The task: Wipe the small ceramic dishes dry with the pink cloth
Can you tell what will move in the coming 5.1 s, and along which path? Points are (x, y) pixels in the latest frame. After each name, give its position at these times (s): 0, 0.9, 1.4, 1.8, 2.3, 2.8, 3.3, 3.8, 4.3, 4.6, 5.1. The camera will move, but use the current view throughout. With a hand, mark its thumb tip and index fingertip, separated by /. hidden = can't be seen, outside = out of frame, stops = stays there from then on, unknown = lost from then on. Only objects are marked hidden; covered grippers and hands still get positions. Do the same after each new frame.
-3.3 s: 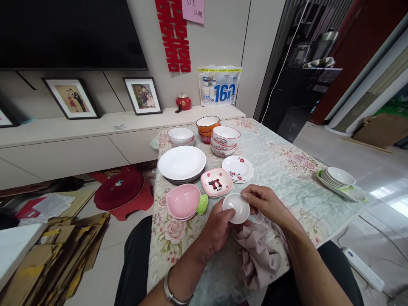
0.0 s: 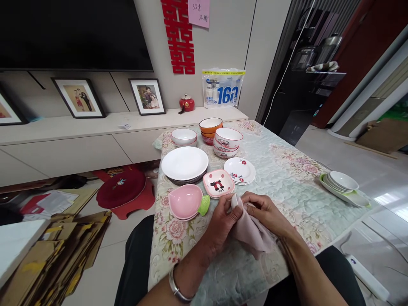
pink cloth: (251, 229) (251, 220) (255, 220) (248, 213) (250, 217) (250, 217) (240, 216) (237, 215) (240, 209) (242, 205) (250, 201)
left hand: (242, 206)/(239, 197) (242, 203)/(241, 208) (247, 207)/(243, 209) (246, 205)/(242, 205) (247, 210)/(239, 204) (247, 209)/(241, 206) (244, 213)/(236, 210) (242, 214)/(237, 212) (249, 215)/(240, 214) (245, 213)/(239, 211) (248, 211)/(242, 212)
right hand: (242, 206)/(239, 209) (248, 209)/(245, 204) (252, 209)/(250, 210) (249, 200)/(241, 198) (248, 203)/(243, 205) (247, 203)/(242, 207) (237, 205)/(242, 208) (234, 207)/(236, 203) unknown

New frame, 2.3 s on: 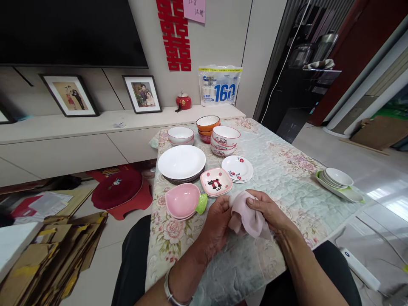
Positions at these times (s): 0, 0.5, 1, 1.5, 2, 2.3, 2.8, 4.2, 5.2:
pink cloth: (247, 215) (248, 215) (238, 214) (235, 213) (238, 207) (240, 203) (248, 199) (243, 199) (239, 199)
left hand: (245, 208)/(237, 202) (244, 207)/(239, 204) (241, 211)/(233, 208) (240, 212)/(234, 210) (247, 213)/(238, 212) (243, 211)/(236, 209) (246, 209)/(240, 210) (242, 205)/(241, 202) (240, 208)/(238, 210)
right hand: (246, 201)/(240, 203) (244, 201)/(240, 205) (235, 203)/(239, 206) (232, 205)/(234, 201) unknown

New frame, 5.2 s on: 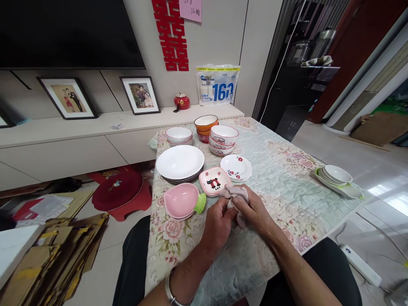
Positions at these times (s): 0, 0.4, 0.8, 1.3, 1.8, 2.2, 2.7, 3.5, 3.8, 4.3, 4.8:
small white ceramic dish: (231, 204) (238, 203) (239, 201) (233, 201) (239, 199) (236, 197) hidden hidden (232, 200) (236, 206) (235, 208)
pink cloth: (237, 198) (247, 195) (248, 203) (239, 193) (247, 203) (252, 194) (235, 204) (233, 203) (240, 200) (243, 204) (242, 204)
left hand: (238, 207)/(237, 209) (242, 210)/(237, 214) (242, 208)/(237, 212) (240, 206)/(236, 206) (241, 206)/(236, 206) (239, 203)/(235, 200) (240, 203)/(238, 198) (240, 203)/(237, 195) (241, 206)/(237, 204) (243, 214)/(240, 216) (246, 214)/(244, 211)
right hand: (234, 196)/(229, 190) (246, 185)/(236, 186) (249, 182)/(237, 185) (241, 192)/(233, 188) (250, 183)/(239, 181) (256, 183)/(249, 181) (237, 200)/(237, 194) (235, 197)/(227, 185) (244, 189)/(236, 184) (244, 187)/(237, 193) (243, 191)/(239, 191)

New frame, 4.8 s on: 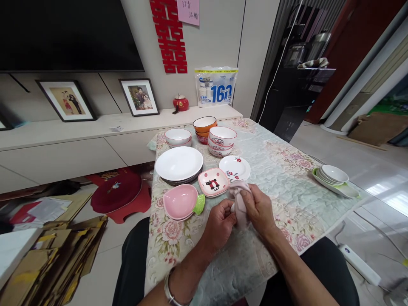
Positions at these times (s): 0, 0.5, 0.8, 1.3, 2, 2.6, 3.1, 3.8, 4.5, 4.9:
small white ceramic dish: (233, 208) (239, 204) (228, 198) (226, 196) (235, 202) (232, 208) (230, 198) stops
pink cloth: (240, 204) (248, 200) (235, 202) (238, 205) (241, 206) (235, 198) (236, 209) (239, 210) (237, 210) (235, 203)
left hand: (244, 214)/(242, 211) (243, 213)/(240, 213) (238, 204)/(234, 201) (235, 202)/(233, 195) (242, 211)/(237, 213) (239, 215)/(239, 214) (238, 205)/(233, 206) (236, 204)/(236, 197) (237, 205)/(236, 200) (233, 202)/(232, 194)
right hand: (241, 191)/(237, 192) (251, 183)/(241, 183) (236, 193)/(230, 182) (235, 194)/(229, 181) (242, 187)/(234, 186) (236, 193)/(232, 195) (236, 194)/(230, 184) (236, 196)/(230, 187) (237, 194)/(229, 182) (241, 193)/(234, 182)

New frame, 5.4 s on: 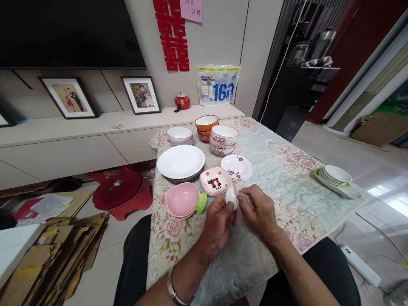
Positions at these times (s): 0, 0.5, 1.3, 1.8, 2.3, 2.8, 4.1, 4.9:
small white ceramic dish: (231, 198) (231, 195) (231, 199) (242, 199) (231, 203) (231, 196) (231, 200) (238, 201)
pink cloth: (242, 207) (243, 208) (239, 209) (249, 219) (239, 213) (240, 219) (243, 227) (252, 219)
left hand: (237, 201)/(235, 195) (236, 201)/(233, 195) (243, 207)/(241, 210) (244, 207)/(241, 207) (241, 204)/(240, 202) (238, 206)/(236, 207) (238, 205)/(235, 208) (242, 205)/(242, 203)
right hand: (241, 197)/(239, 199) (241, 197)/(240, 199) (238, 200)/(235, 202) (252, 184)/(248, 195) (237, 198)/(231, 193) (236, 199)/(232, 199) (237, 199)/(235, 201) (248, 190)/(248, 192)

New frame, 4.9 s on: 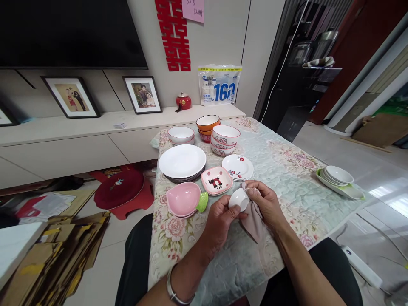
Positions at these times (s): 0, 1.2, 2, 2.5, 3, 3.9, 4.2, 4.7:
small white ceramic dish: (238, 201) (231, 203) (231, 204) (229, 204) (231, 198) (239, 204) (236, 202) (230, 205)
pink cloth: (252, 218) (246, 225) (245, 228) (245, 230) (249, 225) (254, 221) (250, 221) (245, 225)
left hand: (243, 205)/(242, 203) (239, 207)/(238, 210) (239, 208)/(239, 208) (239, 206)/(237, 206) (238, 204)/(237, 200) (242, 206)/(241, 204) stops
right hand: (248, 189)/(248, 191) (238, 199)/(236, 201) (238, 199)/(232, 198) (238, 199)/(232, 199) (241, 196)/(237, 197) (247, 192)/(246, 193) (241, 194)/(239, 193) (238, 199)/(236, 199)

